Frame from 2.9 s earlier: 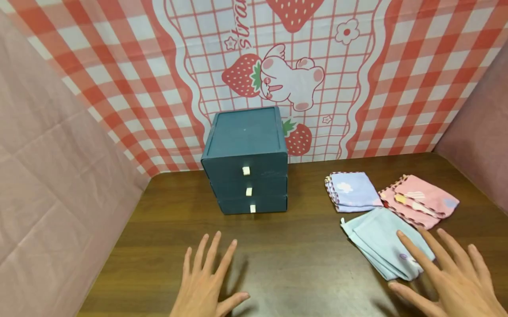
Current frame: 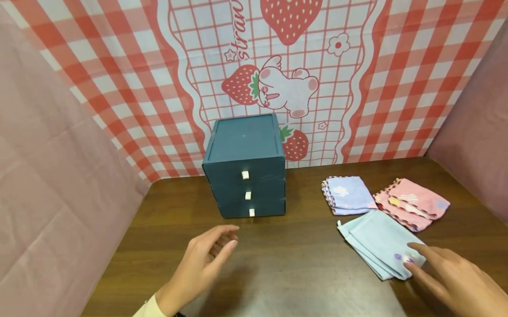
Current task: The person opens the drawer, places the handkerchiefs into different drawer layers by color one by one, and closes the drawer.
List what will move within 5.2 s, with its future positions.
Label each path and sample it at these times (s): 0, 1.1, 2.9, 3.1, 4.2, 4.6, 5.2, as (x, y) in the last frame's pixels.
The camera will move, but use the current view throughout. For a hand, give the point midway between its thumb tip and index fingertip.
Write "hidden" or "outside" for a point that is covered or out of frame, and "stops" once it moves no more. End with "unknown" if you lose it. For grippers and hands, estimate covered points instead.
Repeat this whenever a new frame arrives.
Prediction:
teal plastic drawer with white handle: (245, 171) (245, 171) (245, 174) (245, 175) (246, 178) (245, 181) (245, 183)
light blue handkerchief with bear patch: (383, 243) (383, 243) (393, 251) (394, 251) (393, 246) stops
left hand: (243, 235) (249, 197) (256, 186) (255, 187) (256, 191) (255, 197) (256, 205)
right hand: (407, 254) (411, 243) (428, 259) (431, 266) (432, 241) (431, 243) (433, 245)

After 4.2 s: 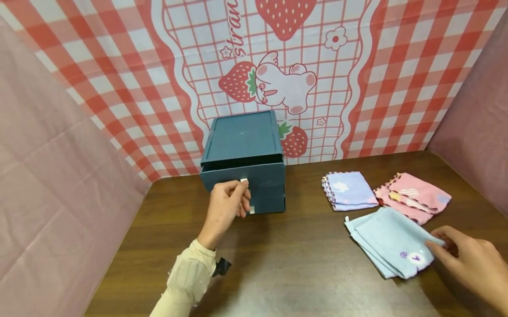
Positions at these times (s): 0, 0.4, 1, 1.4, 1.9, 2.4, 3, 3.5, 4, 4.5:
teal plastic drawer with white handle: (244, 176) (243, 179) (242, 181) (241, 184) (241, 189) (237, 194) (237, 204) stops
left hand: (254, 189) (253, 195) (254, 203) (252, 209) (253, 219) (248, 230) (249, 253) (254, 256) (249, 248) (254, 244)

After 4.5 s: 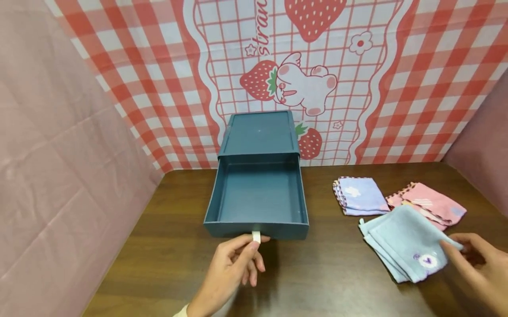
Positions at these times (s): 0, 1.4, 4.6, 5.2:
teal plastic drawer with white handle: (258, 198) (258, 199) (252, 202) (249, 209)
light blue handkerchief with bear patch: (407, 243) (410, 240) (302, 179) (258, 180)
right hand: (449, 240) (448, 239) (349, 158) (298, 155)

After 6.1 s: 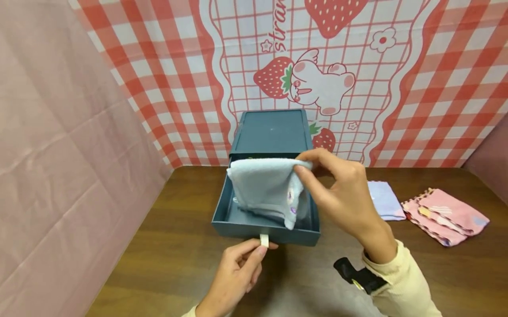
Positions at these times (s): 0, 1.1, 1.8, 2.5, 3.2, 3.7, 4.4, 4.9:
right hand: (301, 167) (300, 161) (294, 164) (286, 187) (289, 204) (293, 198) (336, 210) (350, 198)

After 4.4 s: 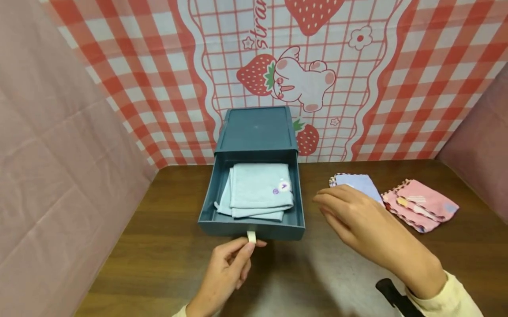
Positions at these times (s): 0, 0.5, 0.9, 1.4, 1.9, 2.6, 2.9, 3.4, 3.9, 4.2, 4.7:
teal plastic drawer with white handle: (252, 221) (253, 221) (253, 221) (252, 220) (248, 217) (249, 210) (251, 203) (253, 193) (255, 181) (255, 176) (256, 167)
left hand: (265, 244) (263, 244) (260, 242) (260, 241) (255, 236) (257, 227) (259, 218) (262, 208) (264, 195) (265, 188) (266, 176)
right hand: (318, 204) (332, 192) (345, 186) (355, 185) (362, 187) (370, 187) (375, 189) (376, 196) (377, 200) (379, 201) (382, 204)

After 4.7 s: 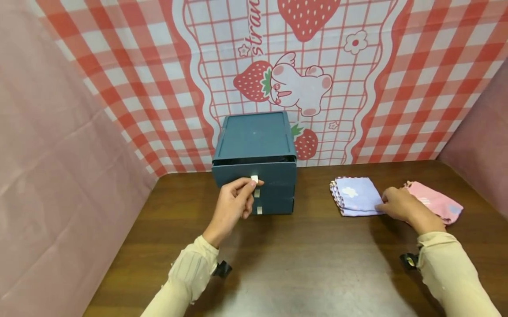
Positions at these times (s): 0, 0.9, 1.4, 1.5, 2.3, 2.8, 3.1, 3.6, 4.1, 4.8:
lavender handkerchief with white flower: (356, 196) (356, 196) (357, 197) (357, 197) (361, 193) (364, 187) (367, 184) (367, 182) (363, 179) (362, 179)
left hand: (265, 182) (262, 193) (267, 197) (267, 197) (265, 207) (263, 210) (263, 212) (263, 213) (263, 215) (261, 223)
right hand: (384, 208) (381, 204) (381, 204) (381, 204) (382, 184) (384, 174) (384, 171) (384, 168) stops

